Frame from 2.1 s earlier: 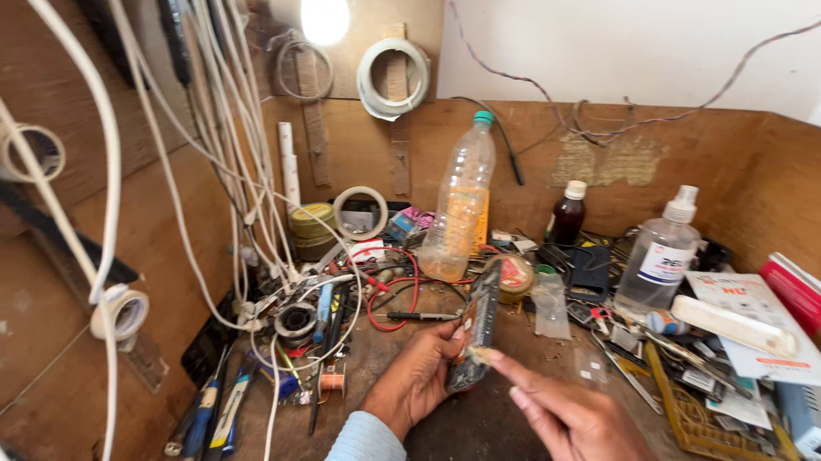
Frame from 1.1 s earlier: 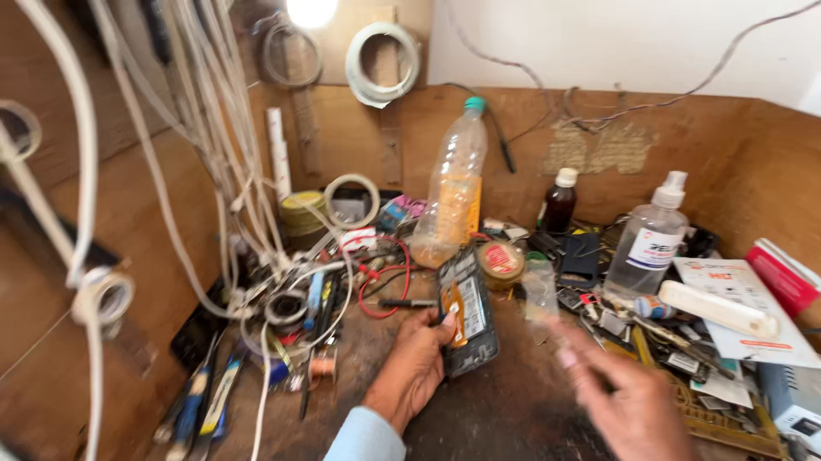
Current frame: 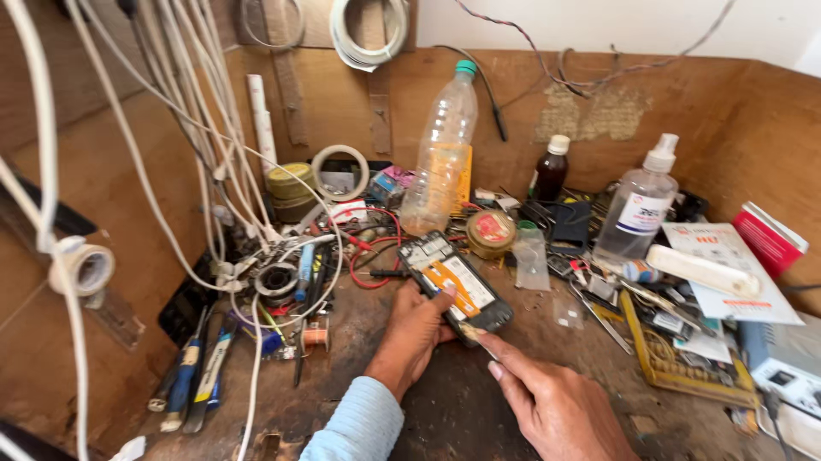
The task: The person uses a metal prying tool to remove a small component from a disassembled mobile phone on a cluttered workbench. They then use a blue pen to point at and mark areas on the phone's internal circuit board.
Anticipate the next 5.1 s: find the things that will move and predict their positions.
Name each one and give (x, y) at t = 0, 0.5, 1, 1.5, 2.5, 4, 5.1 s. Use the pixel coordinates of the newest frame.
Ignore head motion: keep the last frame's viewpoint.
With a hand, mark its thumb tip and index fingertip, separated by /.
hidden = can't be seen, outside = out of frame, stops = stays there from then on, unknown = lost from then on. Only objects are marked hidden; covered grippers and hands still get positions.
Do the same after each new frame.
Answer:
white and green toothbrush: (498, 360) (530, 357) (519, 336) (522, 340) (518, 332) (466, 378) (550, 348)
left hand: (452, 285)/(452, 276) (440, 281)/(444, 279) (444, 282)/(452, 279) (448, 282)/(456, 278) (441, 282)/(446, 278) (451, 290)/(432, 271) (444, 289)/(442, 275)
right hand: (496, 355)/(479, 307) (521, 363)/(518, 320) (509, 356)/(494, 314) (512, 356)/(499, 304) (511, 340)/(509, 302) (475, 393)/(457, 351) (546, 361)/(551, 346)

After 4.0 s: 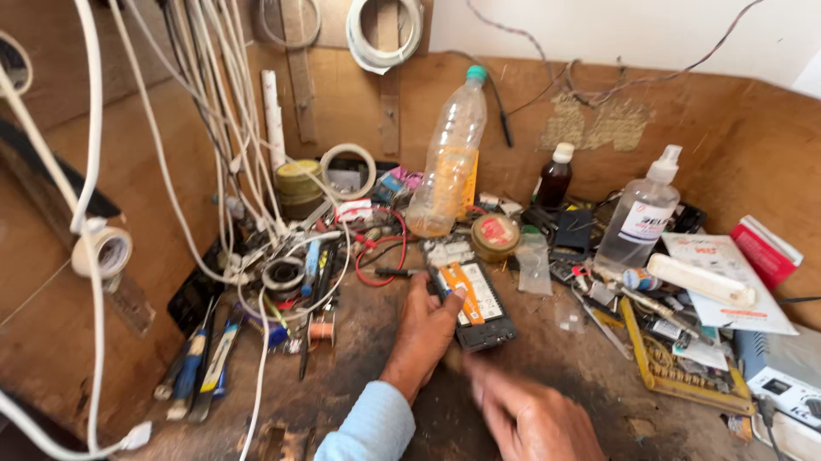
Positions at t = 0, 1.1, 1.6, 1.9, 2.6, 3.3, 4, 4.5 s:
black smartphone with back cover removed: (468, 293) (474, 295) (464, 315) (457, 303) (461, 303) (457, 301) (462, 298) (468, 299)
white and green toothbrush: (477, 378) (560, 353) (558, 351) (552, 347) (477, 319) (491, 297) (491, 313) (526, 312)
left hand: (463, 289)/(443, 269) (456, 287)/(454, 274) (425, 270)/(477, 270) (422, 257)/(464, 271) (436, 262)/(458, 256) (433, 263)/(456, 253) (440, 264)/(448, 245) (461, 284)/(446, 247)
right hand: (486, 394)/(468, 350) (557, 366)/(561, 351) (554, 364)/(563, 350) (549, 358)/(557, 335) (477, 335)/(462, 298) (489, 310)/(479, 271) (494, 330)/(481, 287) (522, 318)/(532, 278)

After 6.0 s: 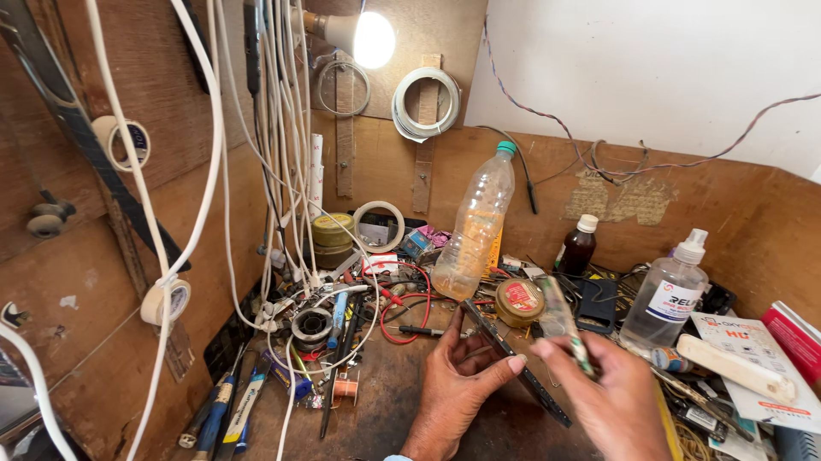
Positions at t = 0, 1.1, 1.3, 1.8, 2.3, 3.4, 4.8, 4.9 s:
black smartphone with back cover removed: (514, 362) (516, 374) (517, 373) (520, 369) (515, 373) (475, 360) (511, 356) (510, 360)
white and green toothbrush: (571, 332) (580, 384) (583, 383) (579, 384) (580, 385) outside (551, 421) (564, 409)
left hand: (516, 362)/(460, 310) (497, 360)/(500, 329) (492, 356)/(494, 324) (492, 354)/(491, 333) (491, 351)/(490, 337) (462, 334)/(470, 339) (499, 370)/(501, 353) (498, 371)/(498, 355)
right hand: (545, 352)/(547, 347) (551, 393)/(565, 383) (562, 395)/(566, 390) (562, 400)/(557, 394) (560, 399)/(559, 396) (538, 429)/(526, 397) (544, 420)/(545, 378) (552, 419)/(547, 379)

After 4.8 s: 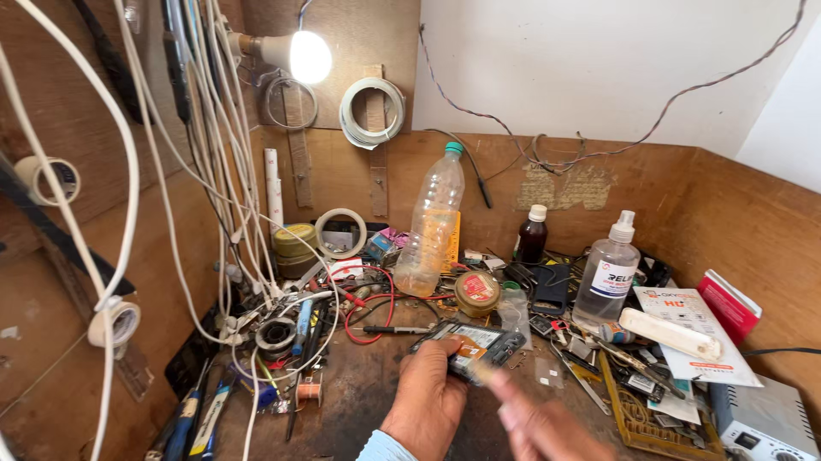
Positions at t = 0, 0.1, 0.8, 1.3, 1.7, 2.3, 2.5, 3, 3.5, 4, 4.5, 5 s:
black smartphone with back cover removed: (471, 347) (472, 351) (475, 357) (470, 361) (476, 363) (466, 368) (469, 371) (487, 395) (466, 381) (461, 376) (446, 363) (456, 370)
white and green toothbrush: (508, 403) (519, 391) (553, 365) (555, 371) (529, 416) (528, 407) (509, 436) (559, 354) (581, 347) (551, 319) (544, 343) (505, 336)
left hand: (461, 361)/(461, 345) (461, 363)/(460, 347) (449, 348)/(454, 341) (446, 356)/(452, 349) (456, 351)/(460, 342) (457, 362)/(464, 330) (462, 362)/(471, 334) (482, 373)/(492, 347) (487, 362)/(480, 359) (469, 365)/(478, 376) (426, 324)/(472, 337) (431, 327)/(484, 340)
right hand: (504, 404)/(500, 364) (511, 402)/(502, 365) (545, 380)/(546, 350) (551, 390)/(549, 361) (545, 395)/(537, 365) (533, 428)/(516, 396) (518, 434)/(502, 401) (555, 371)/(553, 340) (584, 353)/(584, 326) (539, 335)/(541, 310) (544, 358)/(542, 331) (488, 353)/(488, 322)

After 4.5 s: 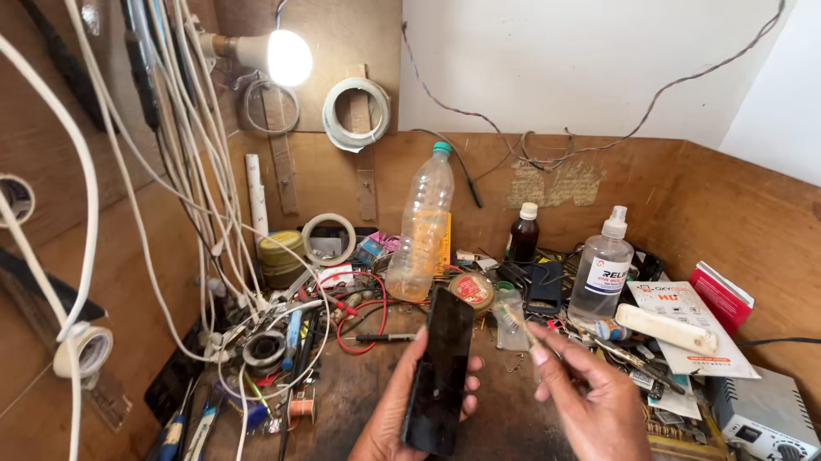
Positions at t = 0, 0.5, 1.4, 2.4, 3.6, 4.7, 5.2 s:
black smartphone with back cover removed: (440, 371) (450, 378) (459, 381) (483, 371) (427, 363) (460, 379) (454, 375)
white and green toothbrush: (539, 346) (499, 340) (533, 314) (544, 312) (528, 403) (556, 404) (511, 427)
left hand: (418, 332)/(466, 342) (423, 334)/(478, 345) (431, 340)/(484, 349) (486, 405)/(484, 342) (430, 328)/(415, 336) (437, 360)/(420, 326) (433, 353)/(432, 335)
right hand: (539, 361)/(536, 333) (482, 359)/(481, 327) (520, 327)/(523, 306) (557, 330)/(540, 305) (528, 413)/(531, 393) (550, 419)/(555, 391) (513, 422)/(506, 391)

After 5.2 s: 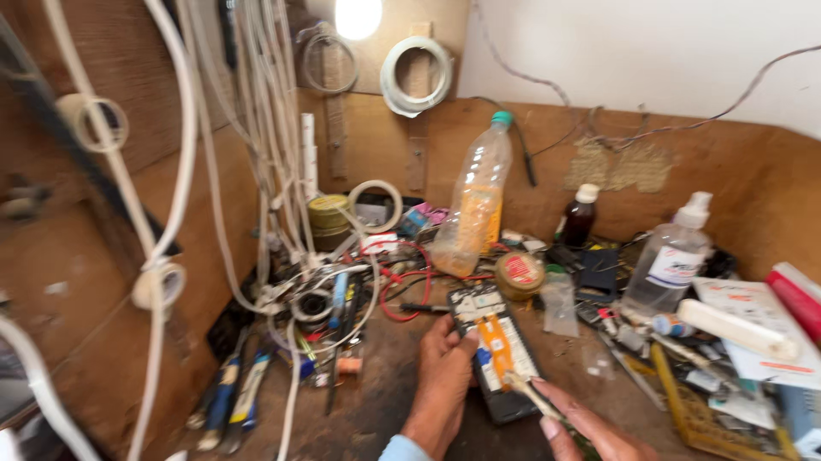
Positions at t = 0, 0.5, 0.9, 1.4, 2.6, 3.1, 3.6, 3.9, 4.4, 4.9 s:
black smartphone with back cover removed: (495, 353) (488, 334) (480, 332) (480, 328) (477, 329) (474, 329) (488, 328) (490, 331) stops
white and green toothbrush: (552, 412) (567, 397) (534, 406) (503, 404) (526, 430) (538, 406) (601, 397) (609, 395) (621, 357) (614, 337)
left hand: (475, 330)/(475, 312) (442, 308)/(491, 302) (443, 312)/(489, 306) (441, 309)/(491, 298) (435, 312)/(483, 299) (438, 308)/(487, 299) (450, 306)/(502, 300) (454, 311)/(491, 305) (453, 319)/(480, 315) (461, 317)/(485, 310)
right hand: (554, 408)/(550, 376) (561, 403)/(566, 370) (526, 424)/(519, 383) (513, 410)/(500, 369) (540, 425)/(539, 390) (552, 405)/(555, 373) (600, 403)/(607, 381) (606, 408)/(614, 381) (623, 377)/(626, 341) (619, 361)/(630, 327)

